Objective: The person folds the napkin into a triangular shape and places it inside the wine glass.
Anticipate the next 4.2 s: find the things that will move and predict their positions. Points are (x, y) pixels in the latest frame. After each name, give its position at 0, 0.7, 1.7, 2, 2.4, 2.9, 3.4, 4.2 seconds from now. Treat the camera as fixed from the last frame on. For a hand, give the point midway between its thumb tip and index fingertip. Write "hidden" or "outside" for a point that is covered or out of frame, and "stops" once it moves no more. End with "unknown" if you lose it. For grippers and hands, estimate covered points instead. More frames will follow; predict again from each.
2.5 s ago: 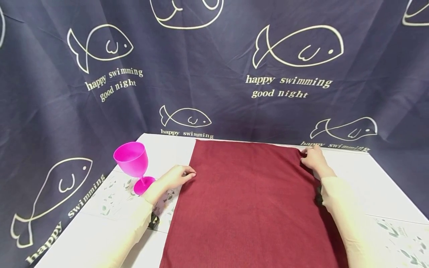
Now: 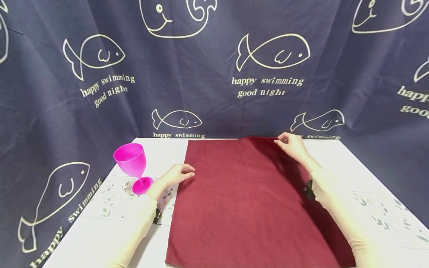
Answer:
right hand: (282, 141) (273, 150) (261, 164) (259, 168) (256, 173) (251, 178) (246, 183) (241, 192)

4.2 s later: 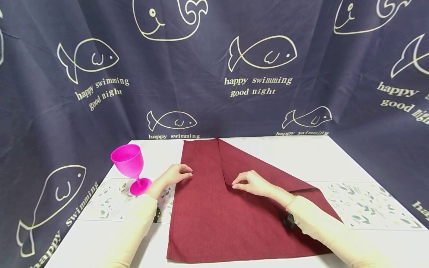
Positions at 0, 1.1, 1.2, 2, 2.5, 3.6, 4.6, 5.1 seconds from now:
right hand: (236, 187) (236, 194) (236, 193) (237, 193) (242, 194) (270, 199) (279, 198) (277, 188)

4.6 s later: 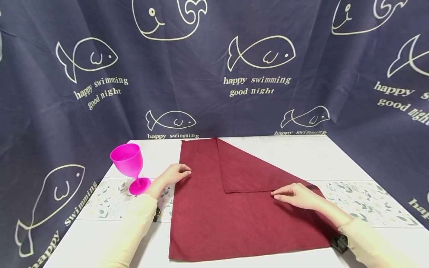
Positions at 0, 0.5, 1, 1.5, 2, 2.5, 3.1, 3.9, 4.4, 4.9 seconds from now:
dark red cloth napkin: (237, 194) (236, 190) (236, 191) (237, 191) (236, 188) (235, 186) (235, 186) (234, 184) stops
right hand: (278, 197) (276, 186) (277, 189) (281, 194) (280, 186) (278, 183) (278, 190) (275, 178) (271, 185) (269, 181)

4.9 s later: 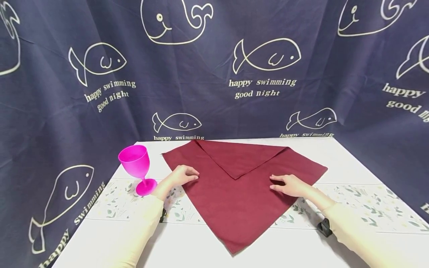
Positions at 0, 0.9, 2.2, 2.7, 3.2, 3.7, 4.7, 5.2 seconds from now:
right hand: (274, 184) (272, 183) (272, 178) (273, 177) (273, 178) (271, 174) (254, 167) (247, 167)

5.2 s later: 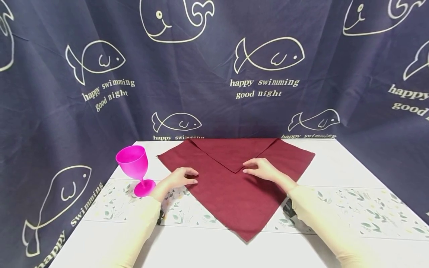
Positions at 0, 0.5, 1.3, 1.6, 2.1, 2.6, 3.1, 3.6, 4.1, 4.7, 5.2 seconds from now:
right hand: (248, 169) (242, 169) (239, 172) (240, 173) (240, 175) (240, 176) (239, 176) (239, 175) (239, 177) (240, 179) (241, 182)

